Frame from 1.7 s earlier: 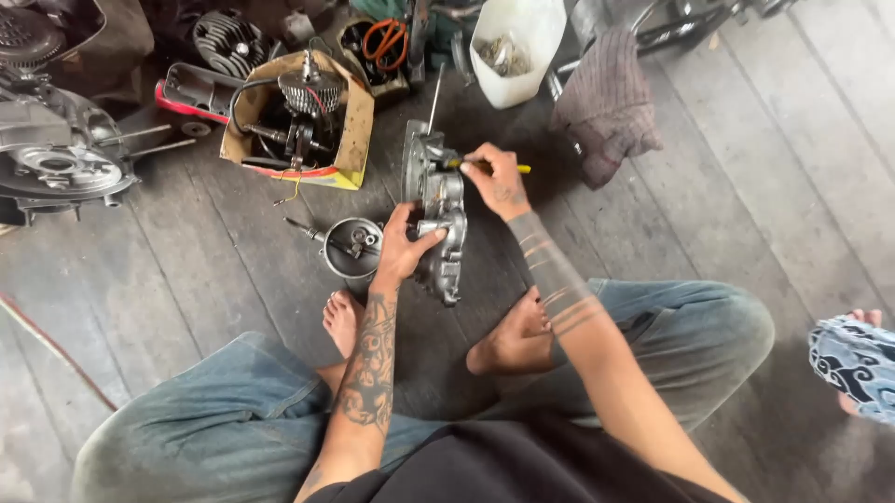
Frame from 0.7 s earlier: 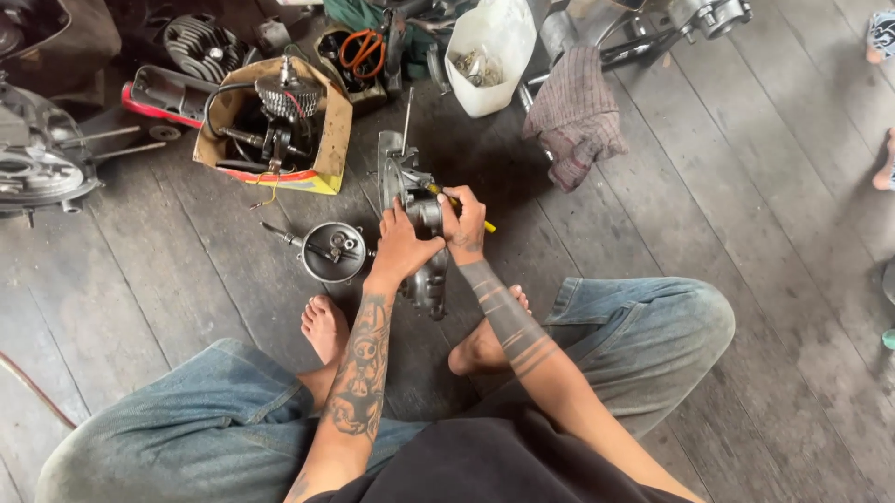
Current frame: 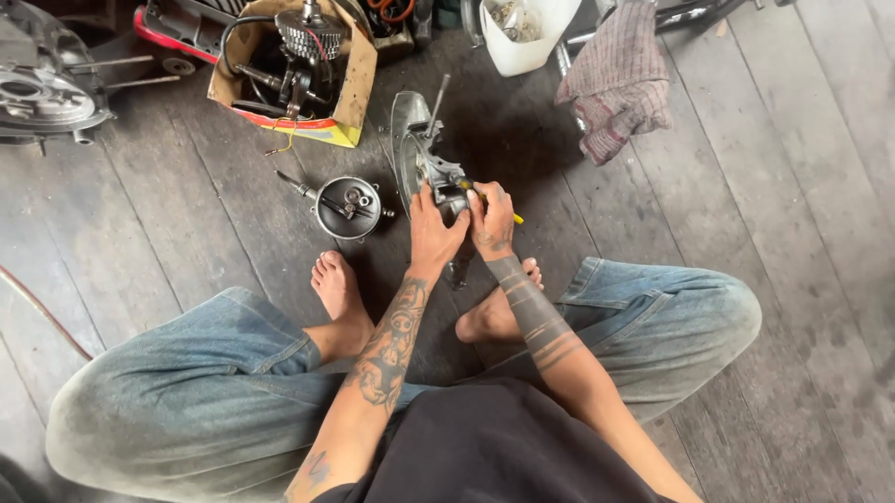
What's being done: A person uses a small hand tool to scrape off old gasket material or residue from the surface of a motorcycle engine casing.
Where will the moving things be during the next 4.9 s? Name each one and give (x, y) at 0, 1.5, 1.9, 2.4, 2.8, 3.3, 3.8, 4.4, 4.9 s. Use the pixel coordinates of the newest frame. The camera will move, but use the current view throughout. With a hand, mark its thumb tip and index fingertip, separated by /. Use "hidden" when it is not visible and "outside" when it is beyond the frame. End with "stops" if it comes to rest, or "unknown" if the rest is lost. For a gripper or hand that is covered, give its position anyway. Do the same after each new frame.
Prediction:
yellow-handled wire brush: (488, 200) (521, 126) (516, 190) (504, 186) (507, 185) (505, 191) (534, 177) (497, 186) (516, 190)
left hand: (468, 215)/(429, 183) (468, 217)/(441, 195) stops
right hand: (468, 192)/(472, 188) (485, 142)/(491, 139) (491, 198)/(495, 192) (474, 194)/(478, 192) (477, 192)/(480, 189) (487, 193)/(490, 187) (501, 184)/(506, 178) (471, 196)/(477, 192) (485, 197)/(490, 190)

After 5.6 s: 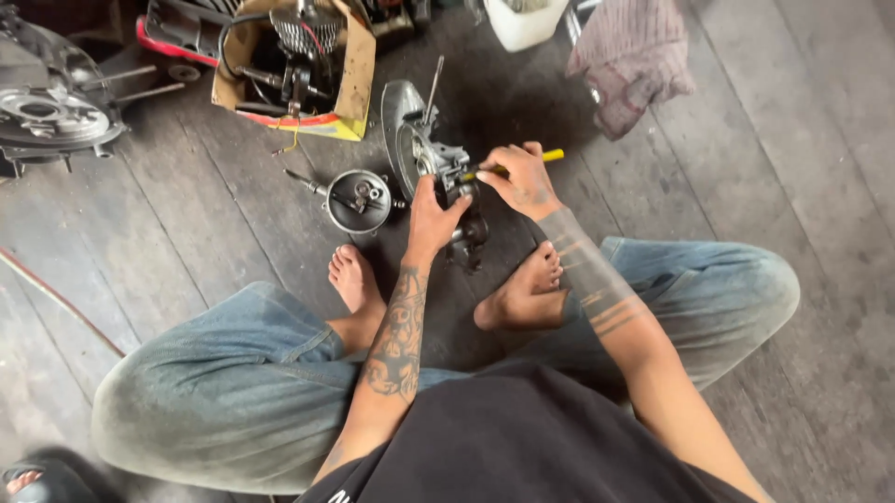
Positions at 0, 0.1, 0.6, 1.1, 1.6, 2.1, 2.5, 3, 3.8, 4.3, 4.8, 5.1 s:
silver metal engine casing: (429, 168) (429, 180) (429, 186) (416, 174) (437, 174) (434, 173) (435, 174) (435, 173) (438, 171) (435, 171) (447, 172) (438, 163)
yellow-handled wire brush: (510, 165) (501, 175) (509, 188) (504, 160) (511, 183) (511, 179) (506, 179) (505, 180) (570, 172) (563, 175) (518, 181) (563, 169)
left hand: (469, 199)/(434, 181) (468, 201)/(433, 182) (469, 204)/(433, 185) (473, 213)/(427, 188) (483, 220)/(444, 185) (480, 221)/(443, 186) (480, 223)/(443, 188) (477, 222)/(441, 188) (480, 222)/(442, 187) (477, 221)/(437, 187) (481, 228)/(447, 192) (472, 225)/(434, 190)
right hand: (482, 184)/(487, 177) (470, 185)/(475, 179) (486, 187)/(492, 182) (470, 175)/(476, 173) (477, 188)/(481, 185) (480, 185)/(487, 183) (475, 188)/(482, 184) (473, 188)/(480, 183) (532, 174)/(538, 172) (524, 172)/(533, 169) (494, 190)/(506, 185) (538, 171)/(549, 170)

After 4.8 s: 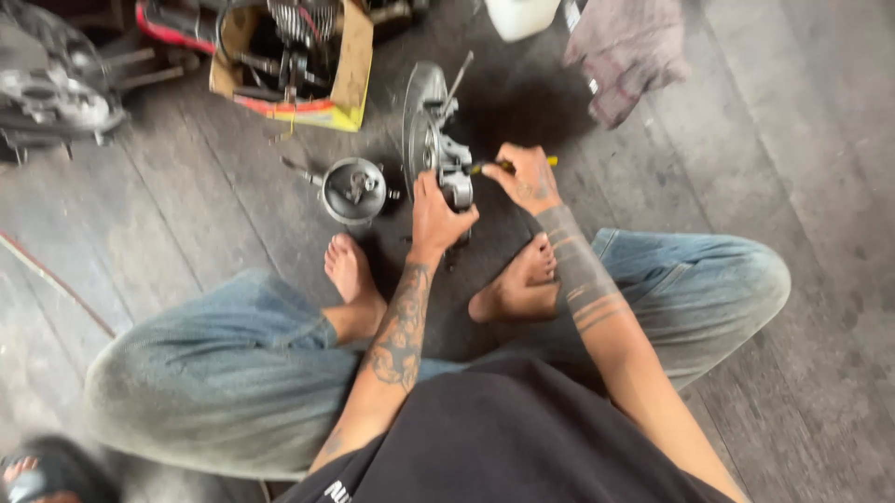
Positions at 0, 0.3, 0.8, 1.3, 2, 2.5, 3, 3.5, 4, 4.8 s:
silver metal engine casing: (439, 154) (431, 145) (427, 160) (429, 162) (431, 148) (438, 133) (437, 129) (439, 136) (438, 133) (444, 139)
yellow-handled wire brush: (512, 165) (557, 155) (490, 122) (585, 171) (509, 191) (524, 188) stops
left hand: (473, 211)/(440, 174) (464, 208)/(427, 172) (462, 206)/(433, 176) (471, 217)/(436, 176) (472, 205)/(438, 169) (482, 192)/(443, 157) (476, 188)/(440, 155) (474, 193)/(438, 157) (474, 191)/(439, 156) (481, 194)/(446, 157)
right hand: (487, 173)/(499, 168) (531, 155)/(543, 154) (459, 145)/(476, 144) (549, 166)/(563, 167) (502, 158)/(506, 149) (446, 118)/(463, 92) outside unknown

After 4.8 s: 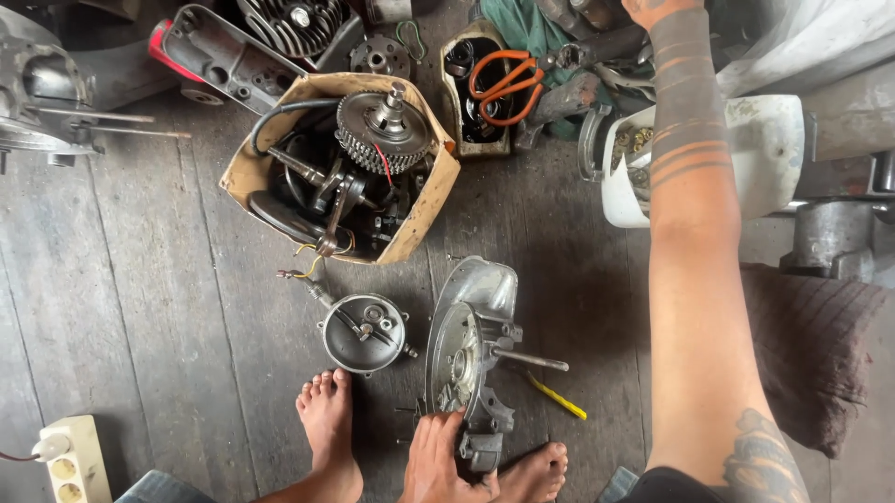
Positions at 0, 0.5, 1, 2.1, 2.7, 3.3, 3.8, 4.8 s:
silver metal engine casing: (471, 361) (478, 364) (480, 379) (455, 403) (451, 413) (448, 412) (451, 410) (450, 402)
left hand: (485, 465)/(462, 404) (491, 466)/(470, 409) (493, 485)/(469, 427) (468, 488)/(442, 426) (459, 487)/(433, 426) (462, 482)/(436, 420) (462, 487)/(437, 424) (459, 476)/(432, 416)
right hand: (623, 338)/(626, 340) (606, 427)/(595, 435) outside outside outside outside outside/(524, 496) outside/(513, 494)

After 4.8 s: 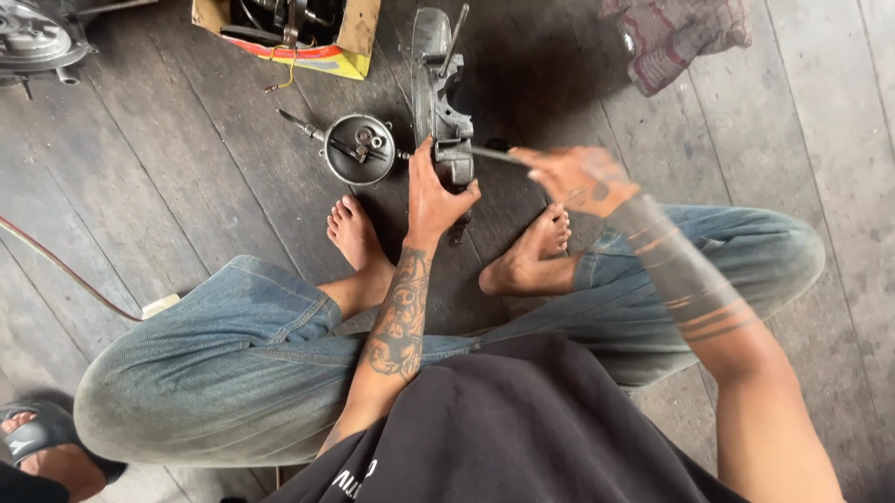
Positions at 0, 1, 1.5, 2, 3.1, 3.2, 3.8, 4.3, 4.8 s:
long screwdriver with dark handle: (538, 165) (550, 147) (536, 163) (539, 137) (523, 217) (518, 217) (515, 213) (503, 210) (515, 194)
right hand: (539, 176)/(514, 155) (559, 154)/(539, 137) (542, 173)/(523, 155) (546, 142)/(526, 133) (526, 216)/(508, 200) (522, 208)/(495, 201) (514, 210)/(501, 177) (500, 214)/(488, 182) (509, 195)/(497, 175)

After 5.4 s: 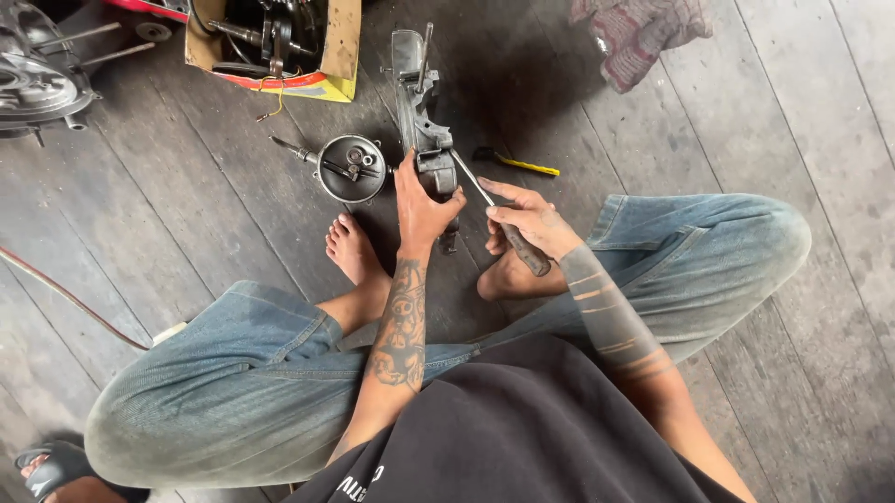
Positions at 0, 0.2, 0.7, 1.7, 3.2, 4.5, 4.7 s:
silver metal engine casing: (424, 131) (423, 131) (424, 131) (424, 132) (436, 129) (447, 123) (445, 122)
long screwdriver with dark handle: (498, 211) (499, 212) (527, 195) (493, 210) (535, 149) (553, 151) (551, 136)
left hand: (462, 193)/(415, 146) (461, 194)/(416, 148) (460, 194)/(415, 149) (462, 195)/(418, 149) (477, 192)/(434, 144) (498, 185)/(461, 134) (498, 184)/(461, 134)
right hand: (491, 213)/(481, 182) (496, 211)/(482, 182) (524, 198)/(511, 182) (490, 207)/(476, 182) (541, 159)/(519, 137) (521, 138)/(547, 150) (522, 132)/(536, 136)

